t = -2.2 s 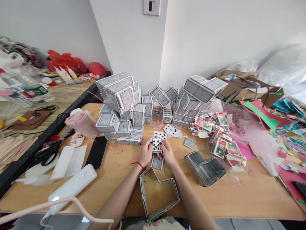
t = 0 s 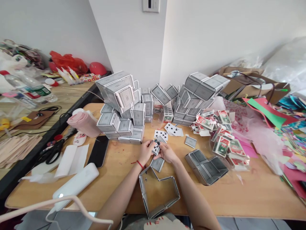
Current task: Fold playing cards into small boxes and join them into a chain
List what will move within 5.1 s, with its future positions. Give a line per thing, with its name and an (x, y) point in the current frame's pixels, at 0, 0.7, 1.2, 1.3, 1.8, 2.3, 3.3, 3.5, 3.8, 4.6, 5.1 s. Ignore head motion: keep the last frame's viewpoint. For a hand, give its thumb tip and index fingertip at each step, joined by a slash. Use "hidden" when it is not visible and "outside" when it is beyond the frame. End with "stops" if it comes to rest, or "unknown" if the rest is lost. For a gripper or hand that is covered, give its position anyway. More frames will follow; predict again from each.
folded playing card pair: (156, 148) (156, 147) (157, 147) (156, 147) (157, 143) (160, 142) (159, 144) stops
left hand: (155, 143)/(156, 143) (156, 142)/(156, 145) (154, 141)/(156, 145) (154, 140)/(156, 145) (153, 143)/(156, 144) (155, 144)/(155, 141) (154, 145)/(156, 140) (156, 146)/(160, 138) (155, 144)/(157, 142) (153, 145)/(158, 141) (153, 146)/(154, 141)
right hand: (159, 144)/(155, 145) (157, 145)/(153, 145) (157, 147)/(153, 146) (157, 147)/(153, 146) (162, 142)/(158, 143) (161, 143)/(163, 140) (160, 148)/(162, 139) (162, 147)/(163, 140) (163, 146)/(162, 142) (161, 147)/(159, 143) (165, 145)/(164, 141)

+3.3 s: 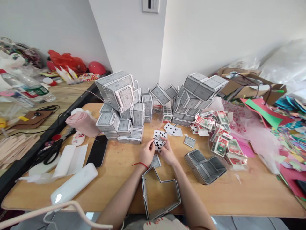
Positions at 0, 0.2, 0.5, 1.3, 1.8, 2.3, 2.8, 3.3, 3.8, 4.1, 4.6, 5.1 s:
left hand: (154, 145)/(155, 140) (156, 146)/(159, 138) (154, 144)/(156, 142) (153, 145)/(157, 141) (152, 145)/(154, 141) (154, 146)/(152, 143) (161, 154)/(159, 155) (157, 154)/(158, 155) (156, 154)/(157, 154) (157, 154)/(157, 155) stops
right hand: (160, 148)/(162, 139) (161, 147)/(163, 140) (163, 146)/(161, 142) (160, 147)/(159, 143) (164, 144)/(163, 141) (171, 141)/(168, 139) (165, 145)/(164, 141) (162, 146)/(161, 141) stops

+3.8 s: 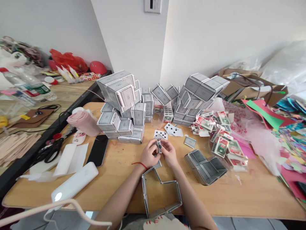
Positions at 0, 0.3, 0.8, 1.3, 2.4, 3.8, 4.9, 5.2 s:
left hand: (157, 154)/(157, 154) (157, 154)/(157, 155) (157, 154)/(157, 156) (159, 155)/(158, 157) (160, 149)/(158, 147) (158, 156)/(158, 142) (155, 153)/(157, 142) (154, 152)/(157, 142)
right hand: (161, 147)/(162, 141) (160, 148)/(162, 141) (160, 148)/(162, 140) (162, 148)/(163, 141) (160, 152)/(165, 137) (162, 153)/(163, 142) (161, 146)/(158, 143) (162, 146)/(158, 147)

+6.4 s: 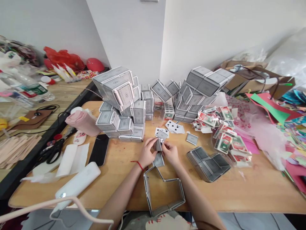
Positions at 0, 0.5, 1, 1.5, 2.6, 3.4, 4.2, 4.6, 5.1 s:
left hand: (155, 151)/(159, 139) (156, 152)/(160, 140) (157, 152)/(159, 140) (159, 153)/(160, 141) (157, 151)/(159, 140) (156, 142)/(155, 149) (160, 146)/(163, 141) (157, 144)/(158, 142) (157, 145)/(159, 143)
right hand: (162, 144)/(160, 146) (163, 145)/(160, 145) (162, 146)/(161, 148) (163, 145)/(165, 151) (161, 149)/(162, 148) (162, 146)/(161, 147) (166, 138)/(168, 132) (162, 141)/(165, 132) (163, 139)/(167, 137)

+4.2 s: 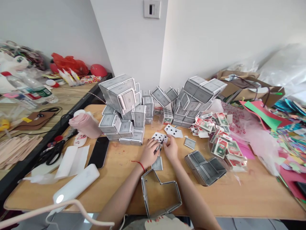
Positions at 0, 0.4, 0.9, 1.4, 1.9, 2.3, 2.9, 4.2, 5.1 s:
pair of black-suit playing cards: (160, 138) (159, 139) (159, 139) (161, 141) (160, 143) stops
left hand: (159, 150)/(161, 144) (156, 148)/(157, 146) (156, 148)/(158, 147) (157, 147)/(156, 148) (152, 146)/(155, 145) (155, 146)/(155, 148) (154, 144)/(154, 146) (154, 145)/(156, 146) (154, 144)/(156, 145)
right hand: (165, 142)/(167, 136) (161, 145)/(164, 136) (161, 143)/(165, 141) (166, 142)/(166, 142) (163, 144)/(163, 144) (163, 145)/(165, 142) (165, 144)/(164, 145) stops

